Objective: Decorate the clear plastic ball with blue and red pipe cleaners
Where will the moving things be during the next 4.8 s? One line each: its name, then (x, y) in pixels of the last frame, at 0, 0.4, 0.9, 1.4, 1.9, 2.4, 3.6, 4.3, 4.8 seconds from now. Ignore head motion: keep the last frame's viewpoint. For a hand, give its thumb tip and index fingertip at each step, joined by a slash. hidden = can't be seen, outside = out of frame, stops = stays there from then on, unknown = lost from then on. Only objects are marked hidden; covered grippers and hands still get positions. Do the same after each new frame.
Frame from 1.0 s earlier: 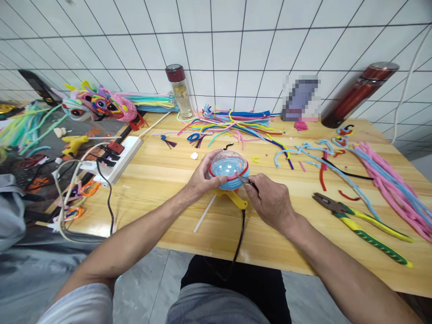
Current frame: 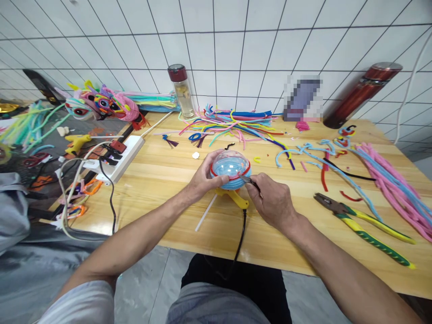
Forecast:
clear plastic ball with blue and red pipe cleaners: (230, 170) (230, 170) (230, 171) (230, 171) (230, 169) (225, 159) (215, 160) (218, 163) (216, 166)
small black thread snips: (253, 184) (253, 184) (253, 183) (253, 184) (253, 183) (257, 181) (239, 177) (241, 179) (238, 182)
left hand: (227, 180)/(224, 151) (224, 179)/(223, 152) (223, 179)/(224, 151) (225, 179)/(225, 152) (225, 178)/(222, 149) (225, 185)/(214, 129) (212, 174)/(208, 142) (214, 178)/(210, 144) (221, 180)/(211, 149)
right hand: (246, 184)/(247, 184) (247, 185)/(247, 184) (247, 185)/(247, 184) (246, 185)/(246, 184) (249, 184)/(247, 184) (251, 182)/(249, 180) (237, 179)/(236, 176) (238, 181)/(237, 179) (235, 182)/(235, 182)

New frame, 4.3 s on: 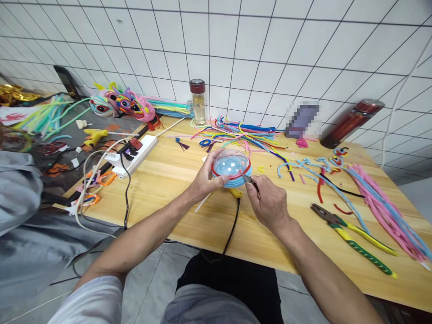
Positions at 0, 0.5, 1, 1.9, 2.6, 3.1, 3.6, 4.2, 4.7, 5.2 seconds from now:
clear plastic ball with blue and red pipe cleaners: (231, 167) (229, 170) (227, 170) (203, 149) (204, 151) (204, 150) (194, 142) (68, 151) (187, 220) (247, 190)
small black thread snips: (252, 182) (249, 184) (246, 185) (267, 190) (274, 197) stops
yellow hot glue gun: (234, 192) (234, 192) (234, 192) (234, 192) (234, 192) (234, 192) (227, 176) (188, 162) (181, 165) (174, 168)
left hand: (229, 179)/(224, 150) (234, 182)/(224, 155) (234, 179)/(222, 155) (182, 139)/(205, 136) (184, 141)/(208, 140) (183, 139)/(205, 137) (168, 131)/(192, 126) outside/(53, 118) (154, 210)/(183, 193) (220, 191)/(234, 173)
right hand: (248, 184)/(246, 183) (245, 185)/(244, 185) (242, 186)/(241, 185) (267, 191)/(271, 194) (223, 170)/(223, 171) (226, 173)/(225, 171) (231, 187)/(231, 180) (180, 166)/(180, 168) unknown

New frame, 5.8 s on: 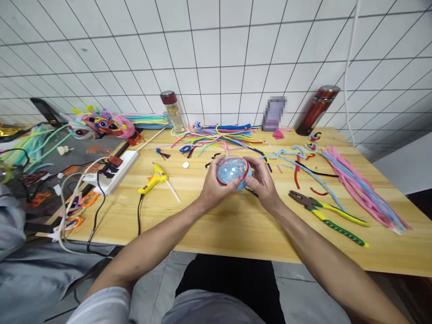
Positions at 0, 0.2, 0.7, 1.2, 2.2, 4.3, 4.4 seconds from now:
right hand: (245, 178)/(244, 160) (242, 179)/(243, 162) (240, 180)/(243, 166) (240, 180)/(242, 165) (240, 181)/(243, 166) (237, 187)/(240, 167) (237, 186)/(240, 166)

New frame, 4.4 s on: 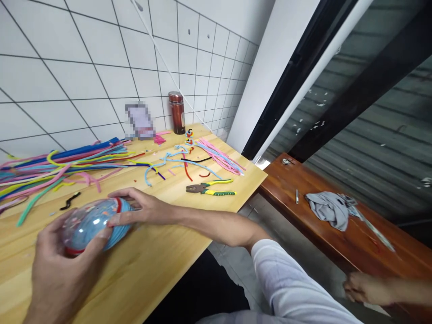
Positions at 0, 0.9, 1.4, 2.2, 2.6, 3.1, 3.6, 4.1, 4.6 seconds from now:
clear plastic ball with blue and red pipe cleaners: (97, 226) (96, 226) (97, 225) (100, 221) (99, 223) (93, 225) (105, 216) (99, 220) (98, 219)
left hand: (110, 225)/(79, 208) (111, 227)/(78, 212) (114, 227)/(77, 210) (87, 229)/(80, 208) (89, 229)/(79, 211) (99, 225)/(78, 211) (66, 228)/(84, 205) (39, 229)/(85, 203) (85, 230)/(73, 202)
right hand: (100, 235)/(105, 201) (105, 222)/(107, 201) (100, 225)/(105, 202) (115, 208)/(113, 196) (110, 212)/(110, 199) (105, 215)/(108, 202) (118, 194)/(111, 201) (113, 202)/(109, 205) (112, 201)/(111, 202)

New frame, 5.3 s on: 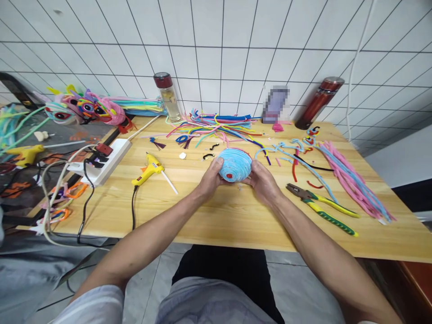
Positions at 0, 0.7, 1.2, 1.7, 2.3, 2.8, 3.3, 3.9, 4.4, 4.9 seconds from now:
clear plastic ball with blue and red pipe cleaners: (235, 166) (234, 168) (234, 167) (235, 169) (231, 169) (227, 178) (226, 172) (229, 173) (236, 166) (235, 173)
left hand: (223, 156)/(230, 156) (229, 160)/(233, 158) (233, 167)/(229, 155) (235, 171)/(230, 157) (240, 184)/(227, 147) (224, 162)/(227, 150) (222, 156)/(227, 154) (221, 156)/(227, 150) (239, 183)/(229, 150) (240, 192)/(235, 156)
right hand: (252, 160)/(243, 159) (248, 163)/(242, 159) (247, 166)/(245, 155) (247, 167)/(244, 156) (242, 171)/(239, 157) (227, 193)/(237, 167) (227, 189)/(238, 162) (225, 190)/(235, 157) (238, 176)/(247, 153) (247, 165)/(244, 168)

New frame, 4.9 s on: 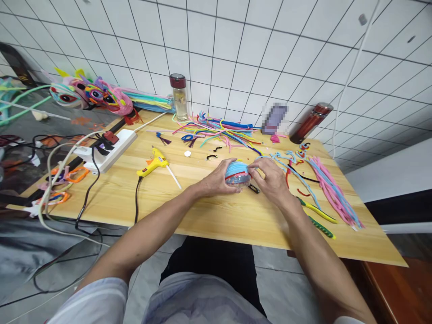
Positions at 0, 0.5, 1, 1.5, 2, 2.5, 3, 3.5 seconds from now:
clear plastic ball with blue and red pipe cleaners: (238, 175) (237, 174) (238, 166) (236, 162) (233, 166) (233, 166) (231, 161) (230, 161)
left hand: (241, 192)/(238, 159) (241, 189)/(242, 161) (228, 159)/(226, 149) (226, 155)/(225, 150) (233, 173)/(231, 154) (234, 174)/(231, 155) (223, 154)/(222, 146) (221, 154)/(222, 149)
right hand: (250, 168)/(247, 170) (249, 168)/(247, 170) (248, 157)/(247, 159) (245, 150)/(244, 152) (242, 154)/(239, 156) (240, 156)/(237, 158) (239, 151)/(236, 153) (261, 156)/(257, 158)

